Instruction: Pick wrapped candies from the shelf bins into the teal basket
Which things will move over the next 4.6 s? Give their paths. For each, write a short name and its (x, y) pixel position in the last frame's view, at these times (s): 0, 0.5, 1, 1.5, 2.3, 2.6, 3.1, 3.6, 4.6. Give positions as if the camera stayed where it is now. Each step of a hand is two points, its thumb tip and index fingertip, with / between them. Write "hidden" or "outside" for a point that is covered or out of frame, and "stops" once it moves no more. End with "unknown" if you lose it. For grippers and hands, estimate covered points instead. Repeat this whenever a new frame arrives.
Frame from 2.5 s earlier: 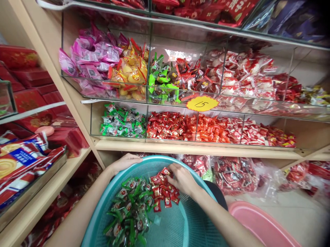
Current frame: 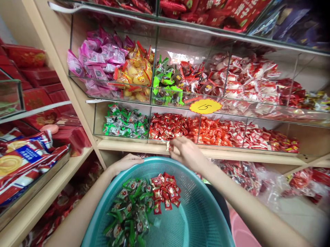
teal plastic basket: (157, 213) (157, 214) (157, 210) (157, 208) (157, 213) (156, 208) (156, 198) (158, 196) (157, 222)
small red wrapped candy: (169, 146) (162, 175) hidden hidden hidden hidden hidden hidden hidden
small red wrapped candy: hidden hidden hidden (177, 129) (157, 174) (155, 177) hidden hidden hidden
small red wrapped candy: hidden hidden hidden hidden hidden hidden hidden (172, 131) (160, 171)
right hand: (171, 150)/(171, 148) (165, 179)/(165, 177) (169, 143)/(169, 145) (175, 130)/(178, 132) (161, 175)/(162, 174) (155, 175)/(156, 172) (175, 132)/(171, 131) (173, 134)/(170, 132) (162, 173)/(159, 170)

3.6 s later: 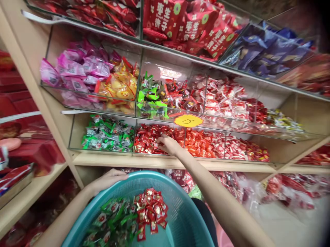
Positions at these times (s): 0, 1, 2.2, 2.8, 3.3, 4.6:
teal plastic basket: (140, 221) outside (138, 245) outside outside (138, 246)
small red wrapped candy: (158, 144) (144, 189) hidden hidden hidden hidden
small red wrapped candy: hidden hidden (150, 146) (153, 188) (149, 191) hidden
right hand: (159, 147)/(157, 145) (146, 191)/(143, 188) (154, 151)/(150, 148) (154, 191)/(155, 188) (151, 193)/(150, 189) unknown

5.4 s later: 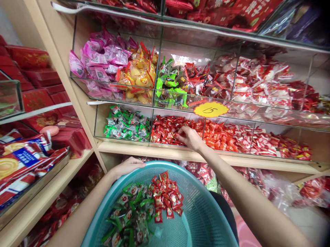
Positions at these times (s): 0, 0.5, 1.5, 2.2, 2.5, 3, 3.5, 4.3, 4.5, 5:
teal plastic basket: (160, 216) (160, 234) (159, 230) (159, 221) (160, 229) (161, 232) (161, 230) (161, 233) stops
small red wrapped candy: (176, 135) (178, 183) (172, 181) hidden hidden hidden hidden hidden hidden hidden
small red wrapped candy: hidden hidden hidden hidden hidden hidden (170, 138) (162, 174) (164, 182) (163, 178)
right hand: (179, 136)/(179, 134) (181, 185)/(178, 184) (175, 182)/(175, 179) (172, 135)/(172, 133) (171, 136)/(171, 134) (171, 138)/(172, 137) (169, 138)/(171, 137) (164, 174)/(165, 175) (166, 192)/(165, 192) (166, 197)/(165, 195)

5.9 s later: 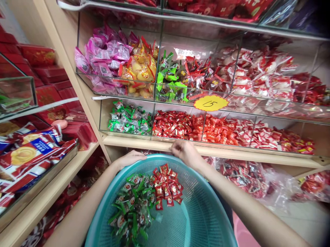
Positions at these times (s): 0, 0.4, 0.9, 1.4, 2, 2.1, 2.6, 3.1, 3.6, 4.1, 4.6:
small red wrapped candy: hidden (174, 133) (182, 130) (169, 177) (171, 178) (172, 178) hidden hidden hidden hidden hidden
small red wrapped candy: hidden hidden hidden hidden hidden hidden hidden hidden (172, 132) (163, 165) (154, 176)
right hand: (172, 149)/(172, 152) (174, 133)/(176, 135) (186, 127)/(186, 131) (170, 175)/(172, 179) (172, 175)/(173, 177) (174, 177)/(174, 178) (174, 149)/(175, 153) (170, 137)/(173, 135) (172, 134)/(176, 132) (167, 166)/(168, 163) (157, 176)/(156, 173)

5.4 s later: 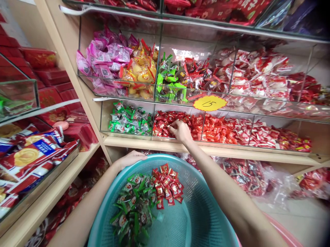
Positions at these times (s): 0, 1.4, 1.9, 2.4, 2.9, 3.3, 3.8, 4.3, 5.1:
small red wrapped candy: (169, 128) (159, 167) (161, 163) hidden hidden hidden hidden hidden hidden
small red wrapped candy: hidden hidden hidden hidden (171, 131) (165, 142) (171, 173) (164, 172) hidden
right hand: (170, 127)/(171, 127) (162, 164)/(162, 166) (161, 160)/(161, 161) (170, 132)/(171, 132) (172, 131)/(171, 134) (172, 144)/(172, 149) (173, 171)/(175, 177) (165, 171)/(166, 176) (161, 135)/(169, 134)

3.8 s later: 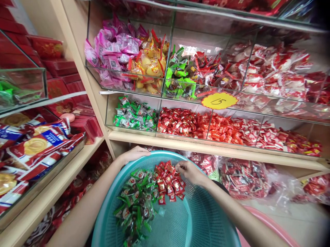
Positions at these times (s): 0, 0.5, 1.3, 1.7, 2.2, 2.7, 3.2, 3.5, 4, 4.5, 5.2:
teal plastic basket: (165, 209) (164, 209) (164, 204) (165, 206) (165, 209) (165, 210) (165, 207) (165, 203) (164, 201) (165, 208) (166, 209)
small red wrapped candy: (174, 169) (167, 168) hidden hidden hidden hidden hidden hidden hidden hidden hidden
small red wrapped candy: hidden hidden hidden (173, 127) (176, 167) (178, 167) (176, 168) hidden hidden hidden hidden
small red wrapped candy: hidden hidden hidden hidden hidden hidden hidden hidden (163, 129) (167, 127) (165, 150)
right hand: (177, 167)/(178, 174) (169, 167)/(168, 172) (165, 131)/(173, 131) (173, 126)/(180, 131) (177, 169)/(181, 167) (180, 169)/(183, 168) (177, 170)/(180, 168) (176, 152)/(178, 152) (162, 128)/(167, 132) (168, 125)/(169, 128) (169, 149)/(169, 153)

